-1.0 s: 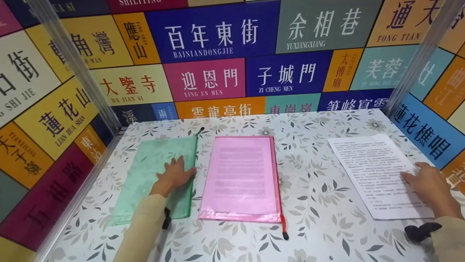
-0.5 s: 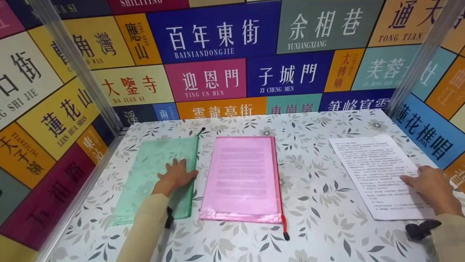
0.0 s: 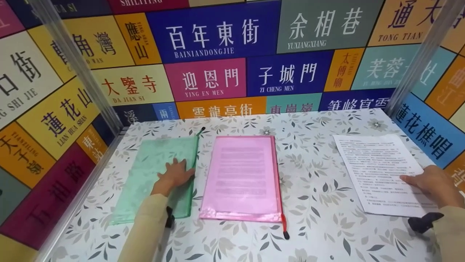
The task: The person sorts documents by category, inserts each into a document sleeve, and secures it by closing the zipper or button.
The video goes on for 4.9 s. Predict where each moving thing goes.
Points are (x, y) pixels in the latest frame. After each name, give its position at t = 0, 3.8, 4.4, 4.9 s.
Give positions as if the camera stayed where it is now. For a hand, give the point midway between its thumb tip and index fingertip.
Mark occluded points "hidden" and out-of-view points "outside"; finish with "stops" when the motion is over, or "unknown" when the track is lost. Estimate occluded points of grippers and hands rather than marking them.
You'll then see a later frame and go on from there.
stack of white printed papers: (384, 173) (368, 152) (347, 149) (329, 147)
left hand: (195, 161) (187, 160) (179, 150) (180, 150)
right hand: (420, 174) (409, 146) unknown

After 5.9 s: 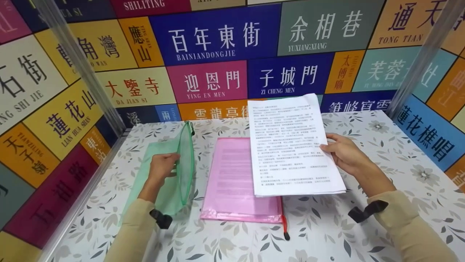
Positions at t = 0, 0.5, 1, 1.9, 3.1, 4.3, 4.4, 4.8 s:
stack of white printed papers: (291, 147) (271, 147) (256, 146) (230, 143) (218, 153) (217, 153) (215, 153) (211, 153)
right hand: (324, 137) (303, 136) (287, 137) (262, 139) (247, 134) (244, 133) (242, 134) (238, 133)

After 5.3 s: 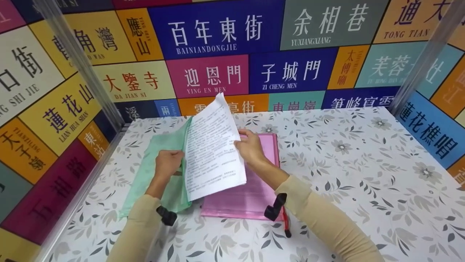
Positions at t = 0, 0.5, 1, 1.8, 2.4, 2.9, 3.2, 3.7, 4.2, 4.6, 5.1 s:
green mesh zipper document sleeve: (164, 176) (164, 176) (165, 175) (166, 175) (170, 174) (171, 174) (170, 174) (171, 175) (174, 174) (178, 175) (178, 175)
stack of white printed papers: (211, 149) (205, 153) (204, 153) (198, 156) (198, 156) (196, 156) (194, 156) (192, 159) (193, 160) stops
left hand: (185, 154) (186, 154) (186, 153) (188, 152) (192, 147) (190, 146) (191, 148) (190, 144) (193, 145) (195, 145) (196, 146)
right hand: (239, 133) (231, 139) (231, 137) (222, 143) (218, 144) (214, 145) (211, 144) (206, 146) (206, 149) stops

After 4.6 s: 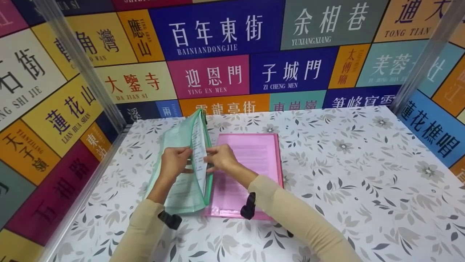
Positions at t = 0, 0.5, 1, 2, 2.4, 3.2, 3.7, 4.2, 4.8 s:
stack of white printed papers: (196, 161) (197, 161) (197, 162) (196, 164) (197, 166) (198, 168) (200, 168) (177, 174) (176, 172)
left hand: (197, 145) (198, 146) (195, 146) (193, 147) (193, 149) (199, 153) (205, 157) (214, 161) (214, 142)
right hand: (208, 151) (208, 152) (213, 148) (209, 113) (206, 106) (207, 113) stops

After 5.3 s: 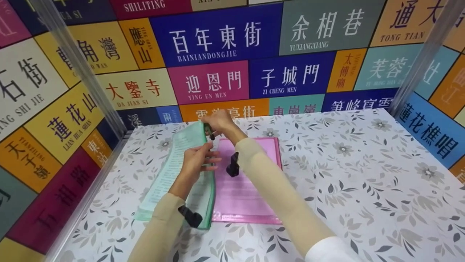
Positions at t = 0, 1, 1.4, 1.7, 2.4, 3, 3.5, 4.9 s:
green mesh zipper document sleeve: (179, 177) (178, 178) (177, 177) (175, 177) (177, 172) (183, 169) (188, 170) (185, 176)
stack of white printed papers: (179, 177) (178, 178) (177, 177) (175, 177) (177, 172) (183, 169) (188, 170) (185, 176)
left hand: (218, 141) (214, 137) (212, 140) (212, 146) (206, 163) (205, 179) (205, 196) (205, 229)
right hand: (208, 119) (208, 121) (207, 121) (207, 119) (210, 115) (217, 114) (221, 115) (223, 120)

